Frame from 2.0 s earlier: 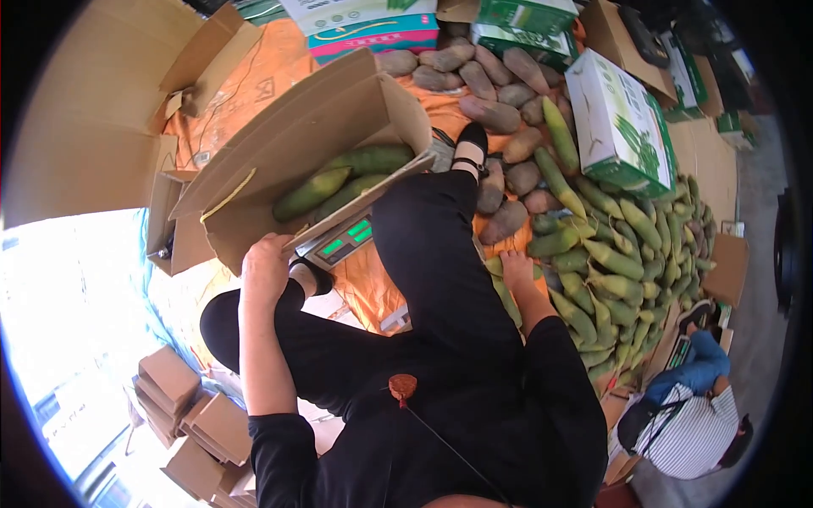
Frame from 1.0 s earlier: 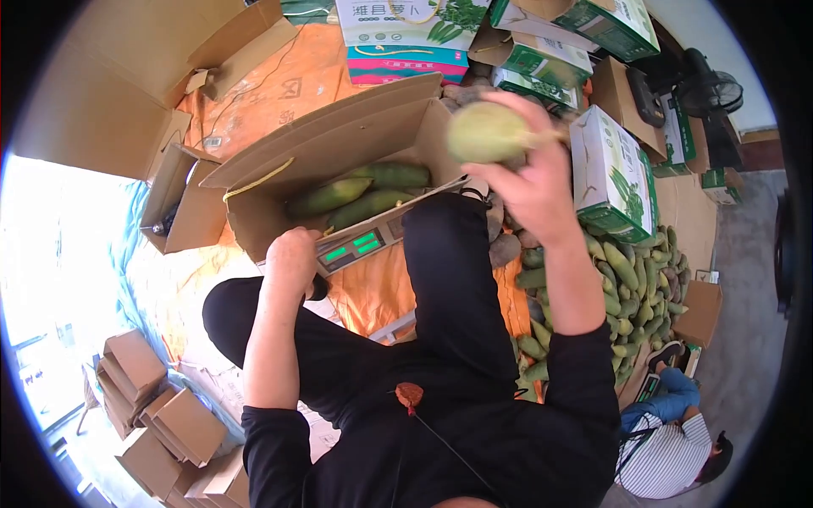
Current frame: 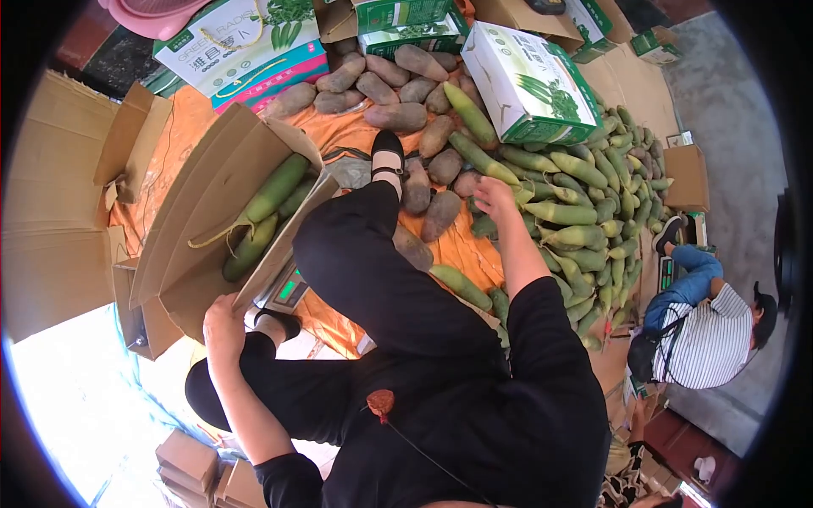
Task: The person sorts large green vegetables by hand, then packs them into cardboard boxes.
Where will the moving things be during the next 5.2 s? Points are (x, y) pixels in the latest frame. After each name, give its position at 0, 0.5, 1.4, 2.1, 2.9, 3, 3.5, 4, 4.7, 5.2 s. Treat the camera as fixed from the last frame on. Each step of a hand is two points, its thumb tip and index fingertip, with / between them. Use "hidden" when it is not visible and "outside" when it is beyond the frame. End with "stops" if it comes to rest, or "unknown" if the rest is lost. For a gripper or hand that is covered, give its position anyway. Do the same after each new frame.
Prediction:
open cardboard carton with yellow cord handles: (235, 222) (230, 217) (225, 229) (222, 231) (232, 223) (232, 222) (233, 222) (224, 234) (204, 258) (221, 237)
long slender green radish: (483, 159) (475, 155) (429, 94) (260, 249) stops
tapered green radish: (560, 213) (560, 213) (560, 213) (560, 213) (560, 213) (560, 213) (564, 214) (528, 181) (212, 212) (299, 204)
right hand: (481, 178)/(481, 178) (501, 164)/(492, 170) (451, 88)/(470, 58) (245, 224)/(235, 206) (491, 223)/(493, 216) (503, 215)/(506, 205) (515, 194)/(516, 197) (560, 134)/(553, 144) (65, 279)/(82, 283) (304, 154)/(300, 150)

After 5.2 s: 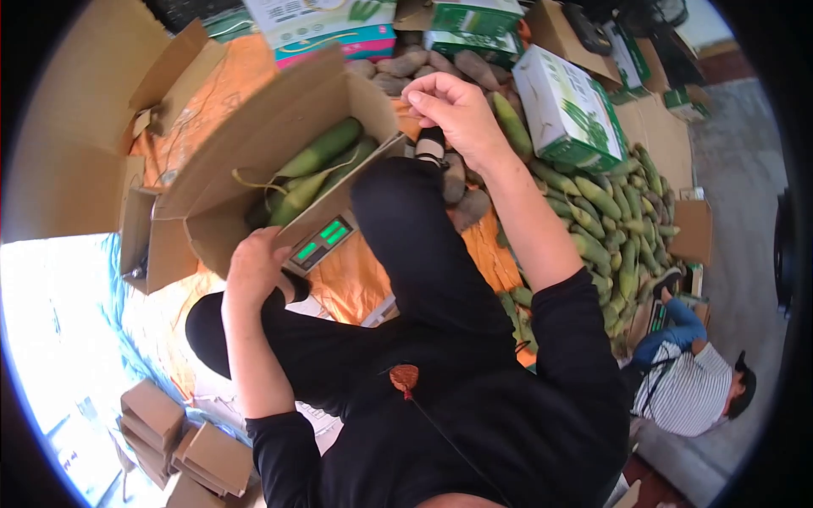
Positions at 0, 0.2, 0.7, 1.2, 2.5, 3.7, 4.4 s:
plump green radish: (530, 214) (530, 214) (530, 214) (522, 214) (496, 114) (269, 193) (269, 193)
long green radish: (511, 314) (511, 314) (511, 314) (511, 314) hidden (477, 285) (463, 276)
right hand: (410, 99)/(403, 97) (462, 145)/(458, 145) (460, 253)/(459, 254) (538, 192)/(547, 202) (574, 112)/(560, 136) (468, 267)/(466, 268) (465, 271)/(466, 256)

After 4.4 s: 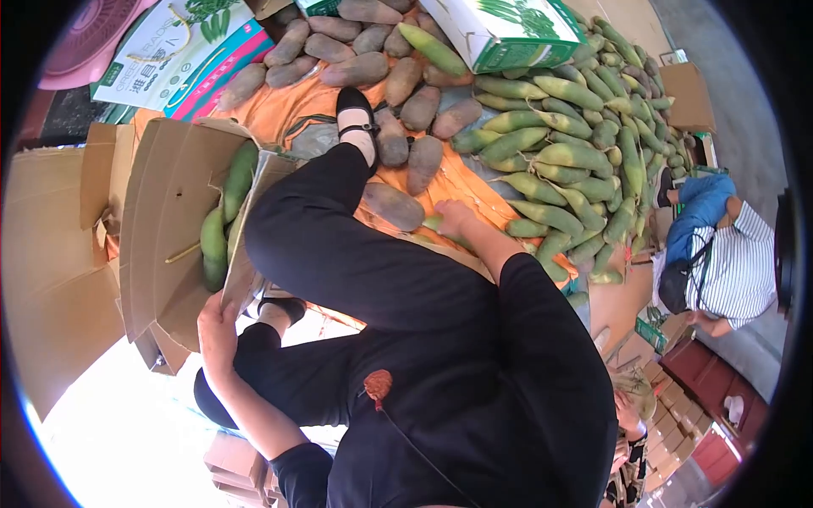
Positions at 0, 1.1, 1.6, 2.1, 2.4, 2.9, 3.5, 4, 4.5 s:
open cardboard carton with yellow cord handles: (193, 231) (197, 236) (183, 256) (193, 229) stops
long green radish: (447, 231) (419, 115) (171, 209) (229, 203) stops
left hand: (230, 306)/(228, 291) (226, 310)/(223, 296) (226, 310)/(225, 298) (228, 310)/(225, 294) (232, 303)/(227, 285) (246, 329)/(247, 320) (370, 326)/(371, 309) (380, 313)/(383, 299) (359, 310)/(367, 299)
right hand: (442, 230)/(439, 213) (406, 123)/(410, 84) (148, 264)/(115, 256) (337, 157)/(337, 149) (421, 249)/(420, 256) (468, 272)/(462, 266) (493, 286)/(473, 283) (492, 289)/(474, 287) (479, 295)/(468, 293)

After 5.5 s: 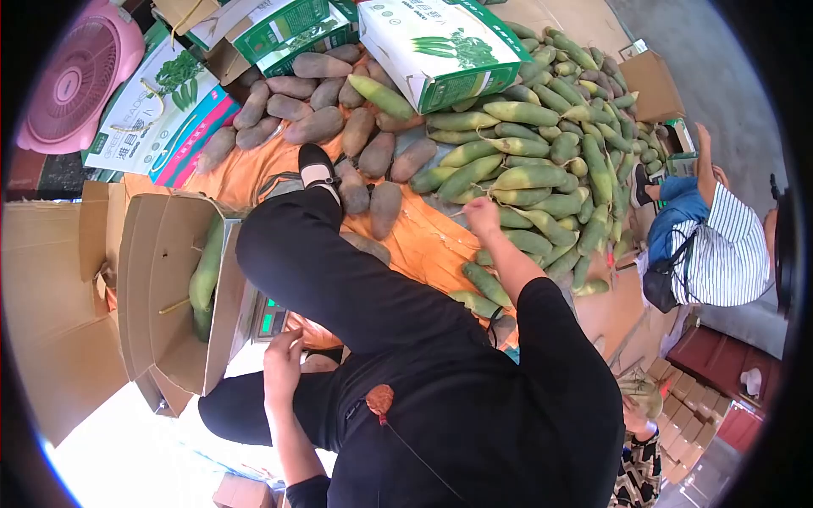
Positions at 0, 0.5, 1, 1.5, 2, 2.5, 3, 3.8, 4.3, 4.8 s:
open cardboard carton with yellow cord handles: (184, 290) (184, 290) (184, 290) (181, 292) (183, 297) (181, 315) (184, 292) stops
thick pale green radish: (530, 178) (530, 178) (540, 175) (504, 139) outside (116, 344) (155, 208) (481, 174) (466, 150) (422, 134)
left hand: (300, 344)/(301, 334) (258, 364)/(249, 344) (230, 356)/(203, 340) (221, 360)/(202, 347) (220, 368)/(203, 357) (222, 365)/(207, 355) (222, 363)/(207, 353) stops
right hand: (464, 208)/(468, 208) (482, 190)/(482, 195) (509, 178)/(507, 181) (558, 129)/(550, 131) unknown

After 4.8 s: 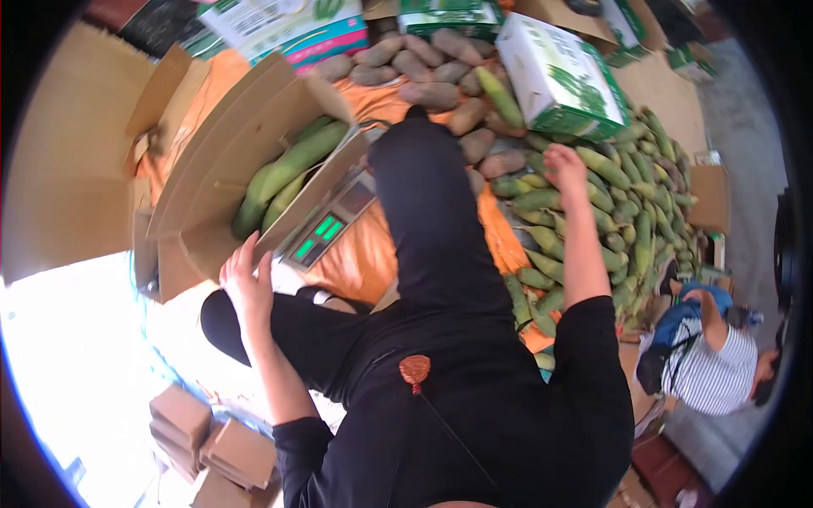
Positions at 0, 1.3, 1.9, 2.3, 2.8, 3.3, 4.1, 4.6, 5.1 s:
open cardboard carton with yellow cord handles: (260, 171) (260, 177) (255, 170) (253, 177) (257, 177) (239, 179) (205, 364) (286, 394) (286, 394)
left hand: (266, 256)/(254, 236) (183, 248)/(185, 246) (206, 252)/(208, 255) (207, 254)/(207, 259) (208, 255)/(209, 265) (193, 260)/(193, 269) (229, 427)/(231, 429) (256, 465)/(257, 459) (189, 416)/(188, 416)
right hand: (552, 153)/(549, 147) (344, 58)/(348, 56) (330, 109)/(344, 98) (342, 95)/(342, 94) (339, 98)/(341, 98) (310, 99)/(312, 99) (192, 309)/(194, 304) (239, 369)/(242, 364) (239, 96)/(242, 88)

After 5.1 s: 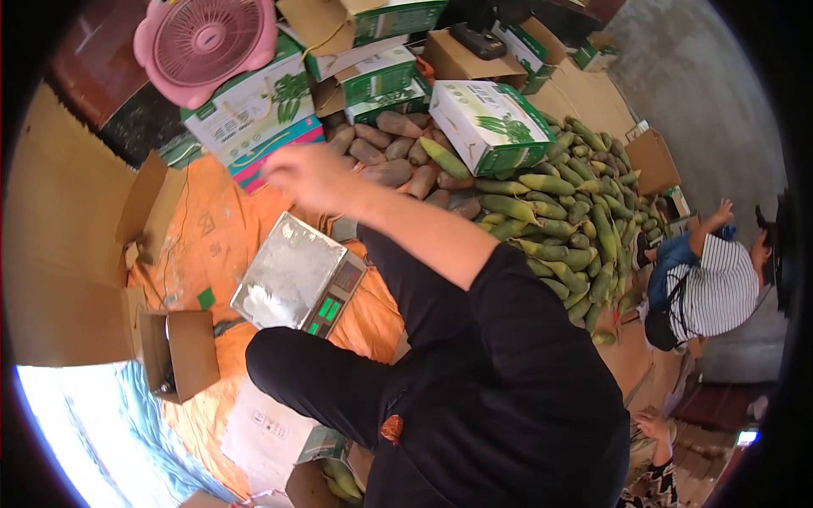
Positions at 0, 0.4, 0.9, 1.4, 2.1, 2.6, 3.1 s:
white and green printed carton: (490, 127) (492, 123) (490, 127) (488, 133) (488, 138) (488, 147) (508, 157)
left hand: (234, 501)/(232, 503) (239, 393)/(238, 390) (266, 341)/(265, 341) (266, 313)/(262, 312) (276, 293)/(273, 289) (270, 310)/(266, 306) (265, 326)/(262, 321)
right hand: (272, 181)/(270, 175) (486, 143)/(494, 133) (458, 178)/(472, 160) (537, 149)/(541, 156) (537, 137)/(542, 147) (539, 146)/(536, 144) (530, 143)/(529, 141)

